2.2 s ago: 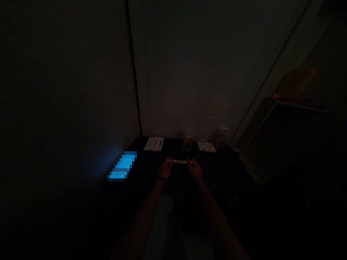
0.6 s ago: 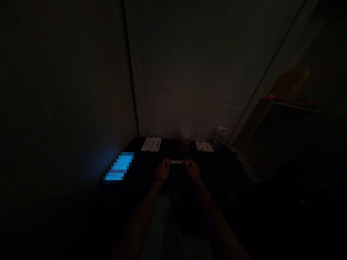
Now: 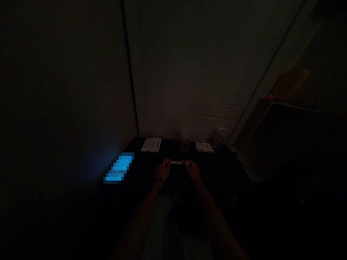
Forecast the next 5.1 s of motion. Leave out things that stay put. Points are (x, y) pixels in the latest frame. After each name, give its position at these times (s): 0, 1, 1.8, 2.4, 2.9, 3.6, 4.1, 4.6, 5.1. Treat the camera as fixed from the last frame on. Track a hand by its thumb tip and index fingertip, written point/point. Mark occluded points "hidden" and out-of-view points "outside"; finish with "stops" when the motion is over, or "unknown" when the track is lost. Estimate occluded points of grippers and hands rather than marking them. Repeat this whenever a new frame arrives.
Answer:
right hand: (185, 162)/(184, 163) (185, 162)/(184, 163) (190, 160)/(188, 157) (191, 160)/(186, 162) stops

